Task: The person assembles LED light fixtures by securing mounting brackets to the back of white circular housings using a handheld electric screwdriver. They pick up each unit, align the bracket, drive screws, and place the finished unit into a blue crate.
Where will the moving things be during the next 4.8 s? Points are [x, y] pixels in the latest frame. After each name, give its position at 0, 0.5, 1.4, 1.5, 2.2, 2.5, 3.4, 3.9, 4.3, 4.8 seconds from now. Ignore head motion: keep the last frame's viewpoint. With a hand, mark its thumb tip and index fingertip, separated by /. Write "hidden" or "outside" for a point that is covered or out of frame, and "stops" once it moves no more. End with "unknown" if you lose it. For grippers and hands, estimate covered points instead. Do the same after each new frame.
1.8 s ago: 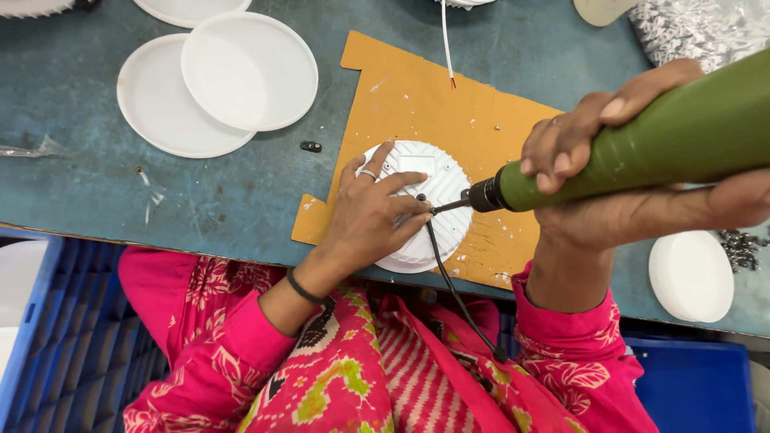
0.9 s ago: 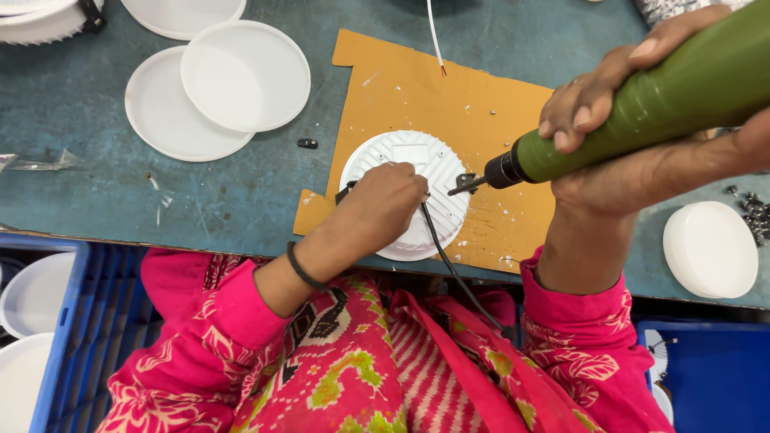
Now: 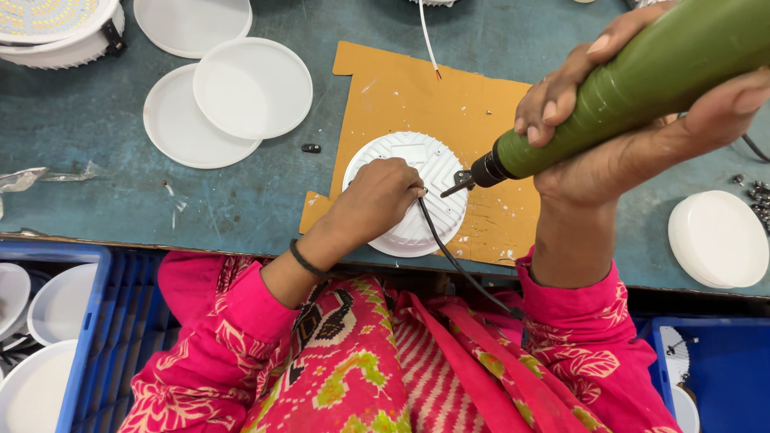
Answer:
green electric screwdriver: [626, 96] [568, 54] [571, 19] [568, 17] [569, 13] [551, 38] [512, 56] [508, 52] [496, 83] [458, 81]
white light fixture with black cable: [405, 194] [391, 174] [402, 156] [400, 156] [389, 152] [382, 158] [383, 163] [379, 151] [368, 149] [369, 149]
left hand: [420, 190]/[417, 190] [401, 178]/[394, 178] [403, 160]/[406, 160] [401, 163]/[405, 162] [406, 194]/[391, 152] [402, 196]/[384, 160] [403, 202]/[386, 165] [400, 200]/[384, 153] [386, 209]/[376, 151] [391, 208]/[375, 151]
right hand: [763, 127]/[602, 82] [696, 67]/[560, 31] [676, 35]/[537, 26] [668, 38]/[525, 32] [717, 24]/outside [697, 50]/[549, 13] [636, 78]/[474, 50] [638, 49]/[502, 2] [617, 59]/[545, 53] [565, 30]/[496, 8]

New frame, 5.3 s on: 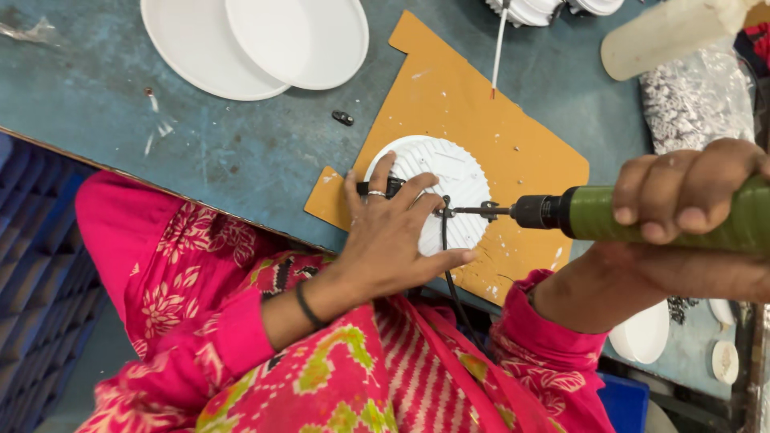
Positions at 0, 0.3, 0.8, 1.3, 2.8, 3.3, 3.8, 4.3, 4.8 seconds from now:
green electric screwdriver: [632, 214] [659, 228] [644, 216] [643, 208] hidden hidden hidden hidden outside
white light fixture with black cable: [427, 200] [432, 204] [433, 201] [438, 196] outside outside outside outside hidden
white LED housing with black cable: outside outside outside outside outside outside outside outside [274, 8]
translucent white diffuser disc: [297, 30] [297, 30] [297, 30] [297, 30] [297, 30] [297, 30] [297, 30] [320, 96] [545, 371]
left hand: [459, 260]/[436, 207] [447, 234]/[441, 213] [448, 231]/[442, 210] [452, 227]/[447, 206] outside outside outside outside unknown
right hand: outside/[753, 175] outside/[732, 186] outside/[740, 182] outside/[719, 195] unknown

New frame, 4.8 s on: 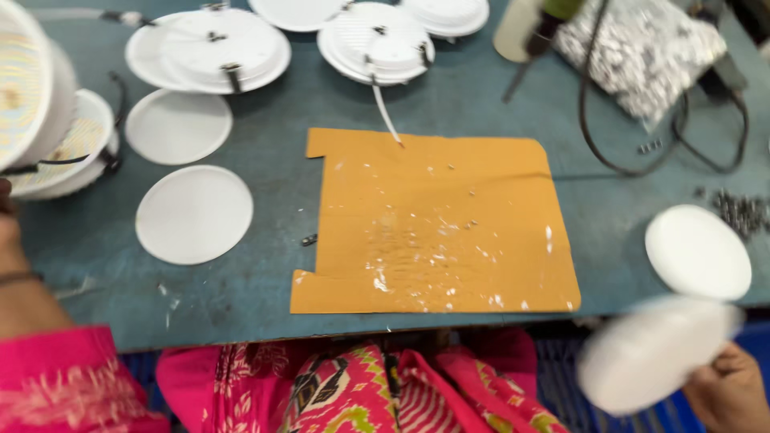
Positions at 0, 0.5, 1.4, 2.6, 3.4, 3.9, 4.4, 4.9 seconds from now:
white LED housing with black cable: [193, 179] [334, 218] [413, 252] [414, 217] [391, 207] [388, 205] [348, 230] [391, 247]
translucent white diffuser disc: [656, 352] [466, 311] [428, 283] [422, 241] [390, 210] [385, 210] hidden hidden
right hand: [651, 347]/[654, 322] [519, 314]/[522, 293] [458, 292]/[471, 261] [435, 223]/[454, 207] [402, 199]/[415, 164] [380, 217]/[393, 168] [392, 233]/[393, 198] [403, 285]/[416, 206]

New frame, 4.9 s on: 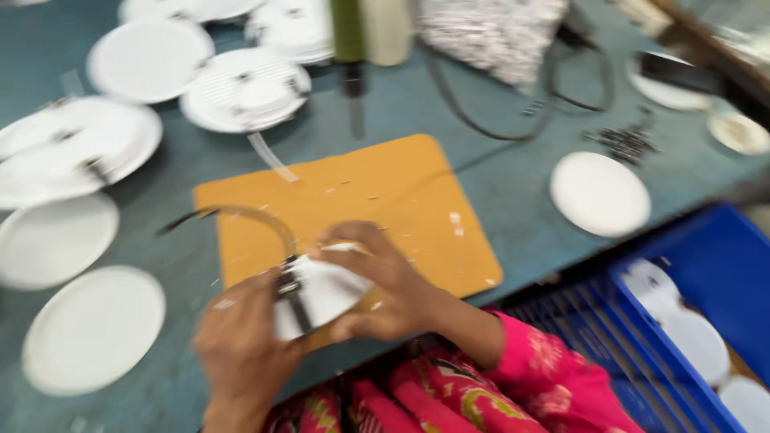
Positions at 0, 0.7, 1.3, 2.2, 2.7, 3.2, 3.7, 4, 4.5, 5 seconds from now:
white LED housing with black cable: [315, 292] [310, 289] [315, 301] [316, 311] [324, 304] [298, 305] outside [153, 283] [213, 256] [324, 306]
translucent white diffuser disc: hidden hidden hidden hidden hidden hidden [5, 326] [163, 293] [225, 264] hidden
left hand: [297, 302]/[273, 267] [326, 290]/[295, 240] [325, 311]/[311, 270] [335, 328]/[345, 298] [346, 323]/[355, 288] [257, 311]/[202, 289] outside [53, 329]/outside [183, 280]/[161, 265] [299, 331]/[284, 292]
right hand: [330, 330]/[315, 250] [311, 222]/[293, 209] [346, 299]/[343, 271] [414, 199]/[407, 188] [356, 171]/[354, 166] [425, 206]/[421, 199] [451, 223]/[446, 218] [382, 306]/[375, 295] [352, 373]/[347, 326] [366, 342]/[367, 318]

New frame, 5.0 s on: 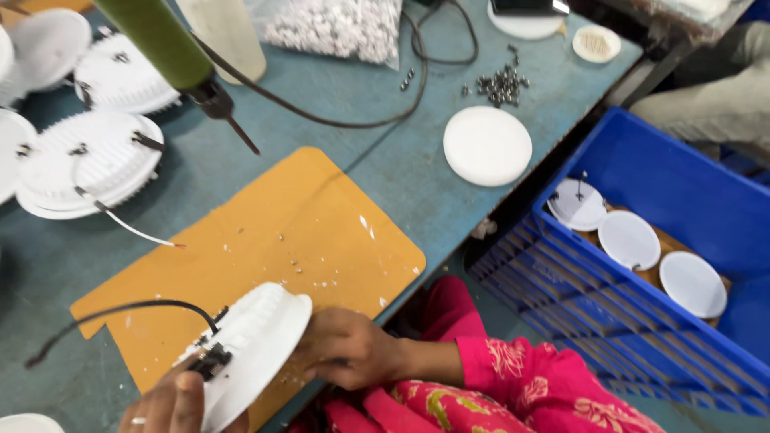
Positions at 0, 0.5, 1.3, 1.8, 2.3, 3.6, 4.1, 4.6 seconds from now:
white LED housing with black cable: [241, 358] [215, 365] [253, 333] [247, 335] [255, 340] [260, 329] [266, 331] [264, 335]
left hand: [227, 391]/[177, 369] [218, 370]/[151, 366] [257, 370]/[239, 318] [256, 366]/[234, 320] [292, 348]/[286, 321] [292, 339]/[294, 311] [289, 352]/[287, 327] [297, 352]/[290, 334]
right hand: [304, 372]/[294, 350] [252, 326]/[215, 314] [387, 16]/outside unknown

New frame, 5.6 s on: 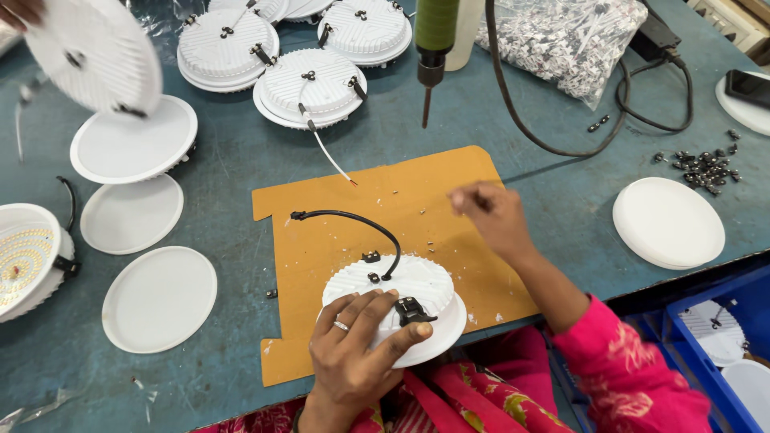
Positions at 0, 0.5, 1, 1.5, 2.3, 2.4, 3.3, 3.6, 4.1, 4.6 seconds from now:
white LED housing with black cable: [395, 309] [396, 309] [396, 309] [395, 309] [399, 303] [394, 303] [408, 287] [401, 285] [391, 295] [395, 302]
left hand: [398, 341]/[426, 320] [397, 336]/[426, 316] [395, 336]/[430, 314] [401, 336]/[432, 318] [437, 316]/[456, 304] [439, 320]/[455, 308] [443, 312]/[427, 293] [450, 315]/[459, 298] [442, 328]/[448, 311] [452, 338]/[455, 320]
right hand: [460, 197]/[455, 197] [466, 142]/[444, 151] [468, 155]/[448, 161] [436, 125]/[417, 137] [399, 28]/[387, 30] [403, 18]/[392, 22] outside outside [424, 54]/[434, 73] [458, 188]/[465, 181]

